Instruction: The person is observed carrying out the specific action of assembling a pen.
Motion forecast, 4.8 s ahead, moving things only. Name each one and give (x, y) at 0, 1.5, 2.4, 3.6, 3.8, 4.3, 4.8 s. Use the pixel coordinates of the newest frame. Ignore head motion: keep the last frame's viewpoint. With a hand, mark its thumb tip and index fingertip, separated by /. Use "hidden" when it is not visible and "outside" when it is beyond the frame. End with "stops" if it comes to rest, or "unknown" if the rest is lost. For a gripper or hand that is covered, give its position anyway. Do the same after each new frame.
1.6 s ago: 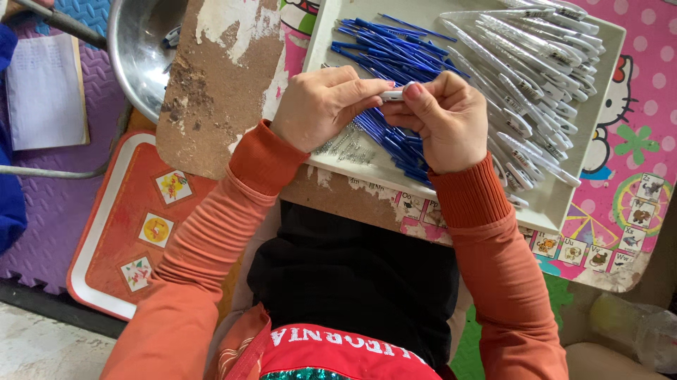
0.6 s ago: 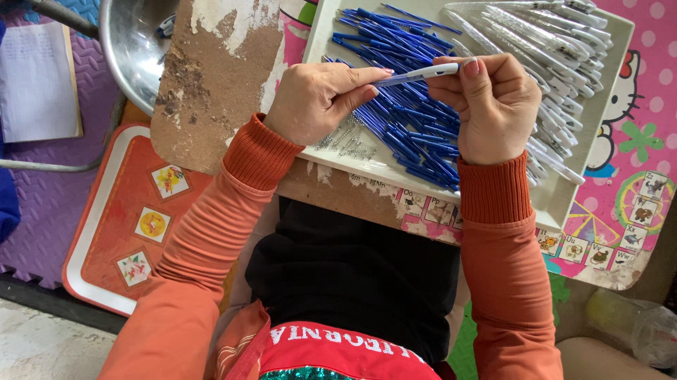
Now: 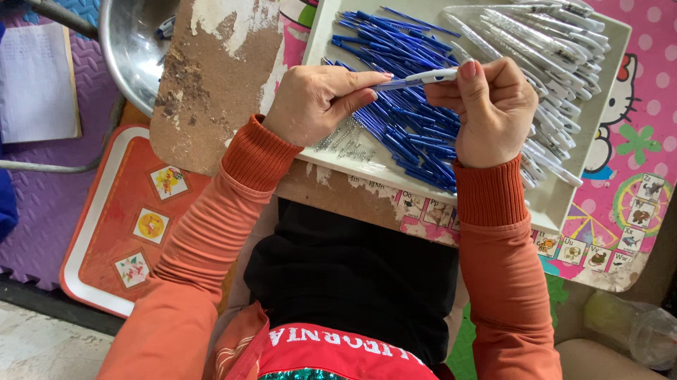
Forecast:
white pen barrel: (410, 80) (134, 68) hidden hidden hidden hidden hidden
white pen barrel: hidden hidden (427, 92) (359, 83) (363, 85) (365, 91) (343, 68)
left hand: (373, 95)/(387, 74) (112, 74)/(112, 66) (414, 95)/(434, 78) (359, 92)/(371, 67) (360, 95)/(372, 69) (364, 91)/(372, 78) (346, 77)/(346, 64)
right hand: (466, 62)/(465, 82) (562, 44)/(544, 62) (466, 116)/(471, 131) (419, 90)/(423, 82) (416, 93)/(411, 89) (416, 93)/(420, 91) (413, 107)/(416, 100)

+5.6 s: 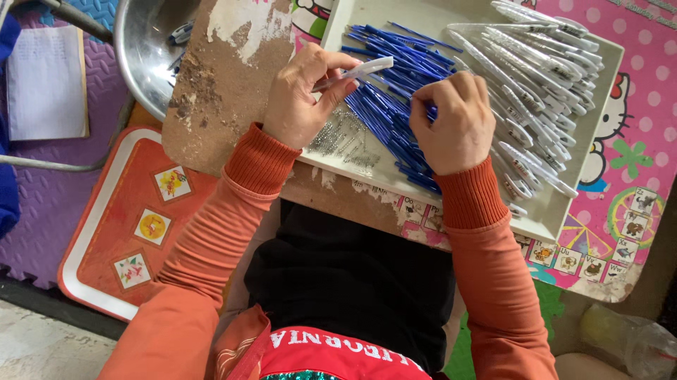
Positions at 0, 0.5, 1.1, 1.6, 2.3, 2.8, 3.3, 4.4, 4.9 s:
white pen barrel: (354, 72) (352, 64) (365, 87) (362, 82) (366, 93) (369, 95) (371, 96) hidden hidden
left hand: (357, 79)/(355, 67) (352, 73)/(350, 56) (365, 92)/(369, 75) (362, 87)/(365, 73) (368, 100)/(371, 82) (369, 101)/(374, 84) (372, 104)/(375, 88) (150, 11)/(156, 29) (140, 74)/(125, 52)
right hand: (420, 96)/(423, 102) (444, 86)/(437, 86) (446, 79)/(437, 80) (415, 118)/(418, 112) (429, 107)/(419, 101) (428, 96)/(437, 88) (414, 94)/(416, 93) (516, 67)/(509, 73) (477, 135)/(486, 130)

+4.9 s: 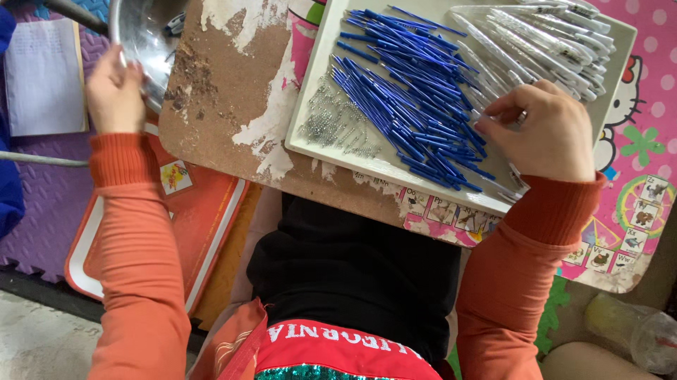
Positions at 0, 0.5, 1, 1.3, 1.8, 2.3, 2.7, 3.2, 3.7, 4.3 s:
white pen barrel: hidden (497, 91) (389, 45) (342, 25) (358, 65) (363, 76) (358, 71) (343, 45) (344, 45) (347, 55)
left hand: (135, 65)/(118, 43) (350, 114)/(379, 115) (299, 5)/outside (335, 43)/(339, 17) (362, 68)/(364, 54) (368, 75)/(372, 64) (365, 76)/(371, 59) (349, 53)/(353, 36) (351, 50)/(352, 34) (351, 56)/(355, 43)
right hand: (482, 122)/(491, 117) (527, 92)/(538, 106) (393, 101)/(393, 98) (349, 104)/(359, 93) (412, 90)/(418, 89) (412, 87)/(415, 86) (417, 81)/(414, 58) (428, 75)/(440, 82) (419, 78)/(427, 71) (435, 70)/(435, 69)

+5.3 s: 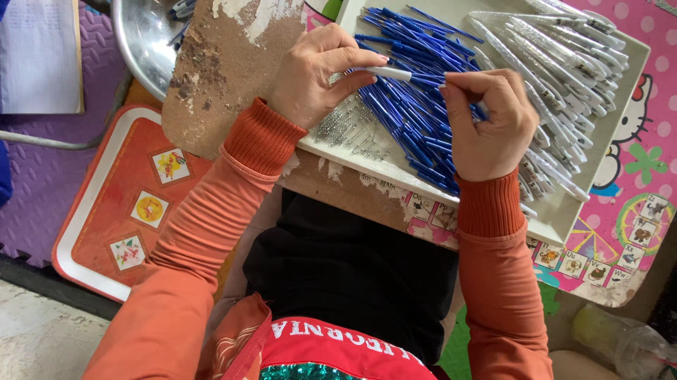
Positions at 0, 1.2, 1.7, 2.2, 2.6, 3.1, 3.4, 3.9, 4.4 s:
white pen barrel: (371, 71) (369, 50) (375, 65) (377, 74) (380, 76) (378, 76) (386, 77) (399, 68) (401, 66)
blue pen plunger: hidden hidden (463, 70) (444, 75) (441, 75) (429, 76) hidden hidden hidden
left hand: (376, 76)/(384, 60) (362, 58)/(377, 35) (373, 74)/(387, 53) (376, 83)/(388, 62) (378, 86)/(390, 67) (375, 86)/(385, 68) (380, 90)/(390, 68) (374, 73)/(381, 61) (374, 75)/(378, 61)
right hand: (449, 80)/(451, 81) (409, 139)/(426, 134) (474, 74)/(485, 59) (472, 76)/(484, 71) (467, 74)/(466, 77) (448, 74)/(445, 78) (432, 77)/(431, 78) (455, 66)/(446, 70) (455, 60)/(446, 72)

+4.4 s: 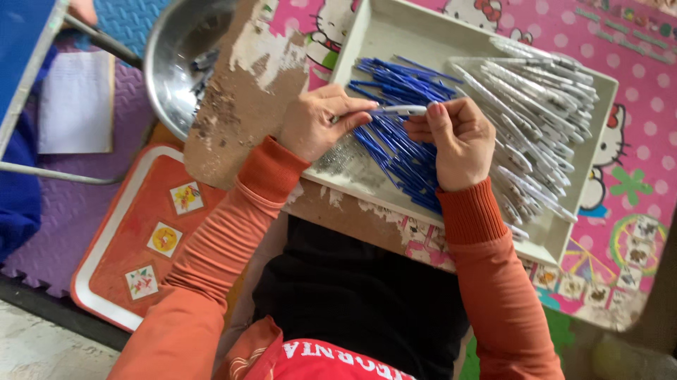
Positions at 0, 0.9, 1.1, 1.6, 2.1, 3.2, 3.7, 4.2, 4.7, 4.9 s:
white pen barrel: (391, 110) (392, 112) (392, 111) (399, 98) hidden hidden hidden hidden hidden hidden
white pen barrel: hidden hidden hidden hidden hidden (415, 82) (350, 71) (382, 102) (384, 117) (384, 122)
left hand: (369, 117)/(372, 106) (371, 115)/(374, 109) (369, 114)/(371, 106) (353, 104)/(356, 91) (192, 98)/(188, 90) (415, 87)/(415, 52) (338, 86)/(351, 76) (365, 109)/(379, 94) (367, 119)/(384, 107) (372, 124)/(387, 112)
right hand: (437, 104)/(431, 114) (437, 110)/(431, 110) (439, 109)/(433, 109) (460, 103)/(459, 102) (598, 107)/(596, 107) (419, 149)/(410, 152) (369, 171)/(372, 161) (368, 171)/(375, 169) (431, 126)/(432, 118) (425, 125)/(425, 124)

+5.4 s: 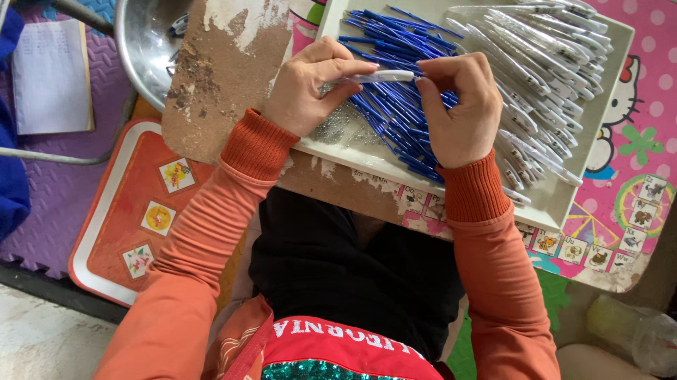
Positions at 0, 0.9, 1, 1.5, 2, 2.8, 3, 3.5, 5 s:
white pen barrel: (372, 77) (361, 57) (361, 60) (366, 60) (364, 57) (369, 72) (370, 72) (365, 63) (369, 75)
left hand: (361, 86)/(375, 62) (351, 68)/(361, 46) (349, 69)/(359, 50) (353, 69)/(366, 48) (351, 69)/(364, 46) (359, 82)/(371, 57) (360, 83)/(372, 57) (355, 75)/(368, 52) (360, 79)/(372, 60)
right hand: (423, 77)/(425, 69) (426, 85)/(431, 85) (429, 79)/(429, 83) (422, 68)/(428, 60) (424, 67)/(424, 66) (440, 52)/outside (430, 52)/outside (419, 84)/(425, 28) (438, 66)/(430, 64)

